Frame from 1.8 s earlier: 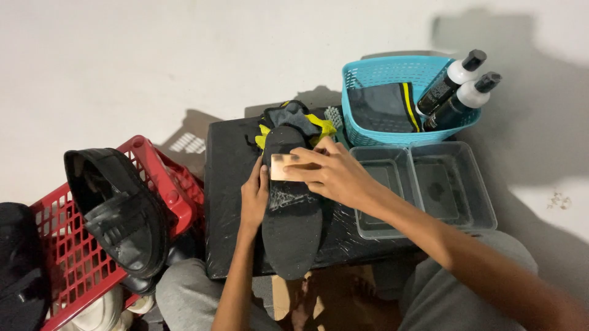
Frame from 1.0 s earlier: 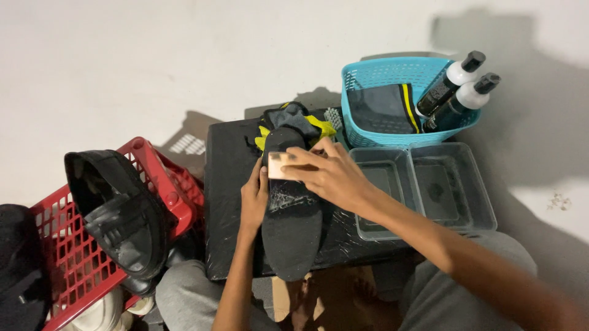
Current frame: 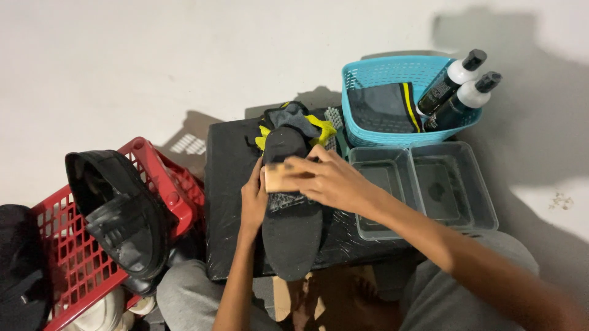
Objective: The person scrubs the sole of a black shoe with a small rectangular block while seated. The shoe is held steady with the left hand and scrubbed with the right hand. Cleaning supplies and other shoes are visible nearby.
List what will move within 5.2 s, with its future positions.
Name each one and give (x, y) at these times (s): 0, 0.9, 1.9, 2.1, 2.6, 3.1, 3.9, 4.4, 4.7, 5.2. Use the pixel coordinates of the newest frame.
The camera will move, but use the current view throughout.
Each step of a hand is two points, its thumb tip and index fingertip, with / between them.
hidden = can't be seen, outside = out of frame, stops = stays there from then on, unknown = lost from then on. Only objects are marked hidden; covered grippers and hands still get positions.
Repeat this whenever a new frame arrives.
small wooden block brush: (282, 177) (279, 182) (282, 170) (280, 168) (284, 182) (289, 171) (287, 178) (290, 165) (289, 167) (291, 172)
right hand: (299, 193)/(285, 180) (298, 179)/(283, 167) (298, 194)/(282, 177) (290, 186)/(279, 174) (293, 183)/(284, 173) (302, 190)/(289, 180) (294, 181)/(287, 173) (305, 189)/(293, 182) (305, 192)/(290, 182) (308, 185)/(289, 178)

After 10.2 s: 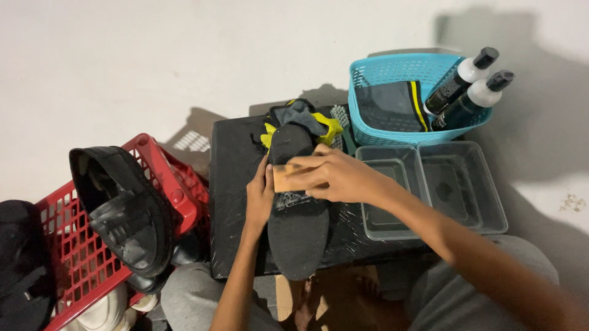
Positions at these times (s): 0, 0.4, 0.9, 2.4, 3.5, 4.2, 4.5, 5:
small wooden block brush: (290, 177) (290, 176) (289, 173) (294, 169) (296, 169) (297, 180) (305, 178) (297, 175)
right hand: (306, 193)/(292, 181) (307, 183)/(286, 174) (306, 182)/(280, 178) (304, 181)/(298, 170) (314, 184)/(305, 177) (312, 191)/(294, 181) (325, 186)/(306, 179) (310, 193)/(294, 177)

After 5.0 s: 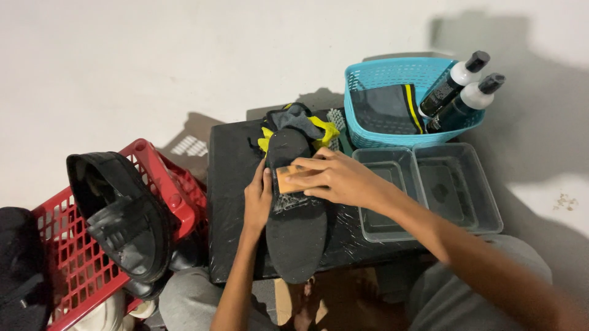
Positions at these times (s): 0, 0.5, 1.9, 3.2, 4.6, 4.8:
small wooden block brush: (294, 178) (309, 174) (318, 170) (319, 167) (319, 162) (318, 176)
right hand: (307, 196)/(291, 180) (326, 184)/(305, 177) (337, 181)/(314, 172) (338, 176)/(318, 170) (335, 171)/(323, 164) (333, 188)/(311, 180)

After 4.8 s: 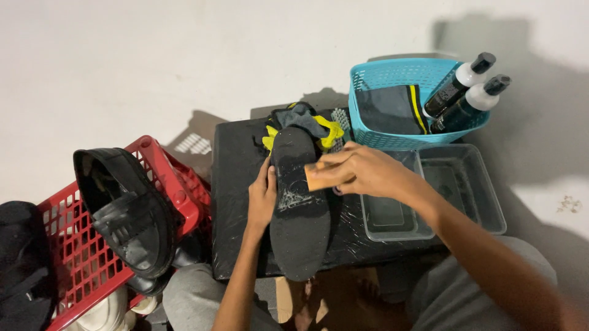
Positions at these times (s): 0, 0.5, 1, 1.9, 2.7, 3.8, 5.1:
small wooden block brush: (322, 176) (321, 165) (323, 172) (326, 180) (322, 170) (304, 173) (314, 181)
right hand: (338, 188)/(315, 180) (337, 176)/(318, 166) (343, 183)/(315, 176) (340, 196)/(323, 185) (341, 180)/(318, 174) (304, 192)/(292, 183) (301, 195)/(300, 168)

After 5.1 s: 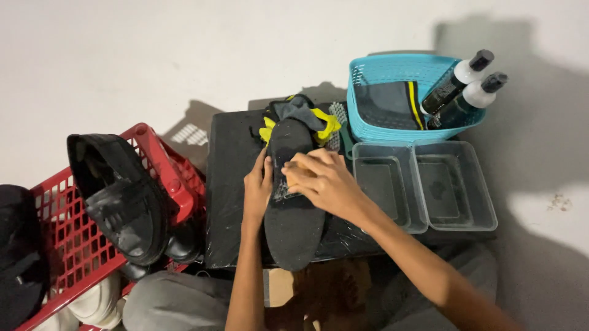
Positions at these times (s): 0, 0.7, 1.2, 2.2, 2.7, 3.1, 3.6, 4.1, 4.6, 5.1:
small wooden block brush: (298, 177) (287, 177) (287, 174) (286, 179) (290, 166) (288, 170) (290, 168) (290, 172) (295, 174) (296, 163)
right hand: (285, 190)/(286, 164) (274, 191)/(275, 166) (274, 184)/(275, 160) (276, 190)/(276, 168) (276, 181)/(276, 160) (273, 185)/(273, 165) (277, 185)/(276, 166) (278, 188)/(277, 170) (274, 167)/(287, 165) (281, 181)/(284, 165)

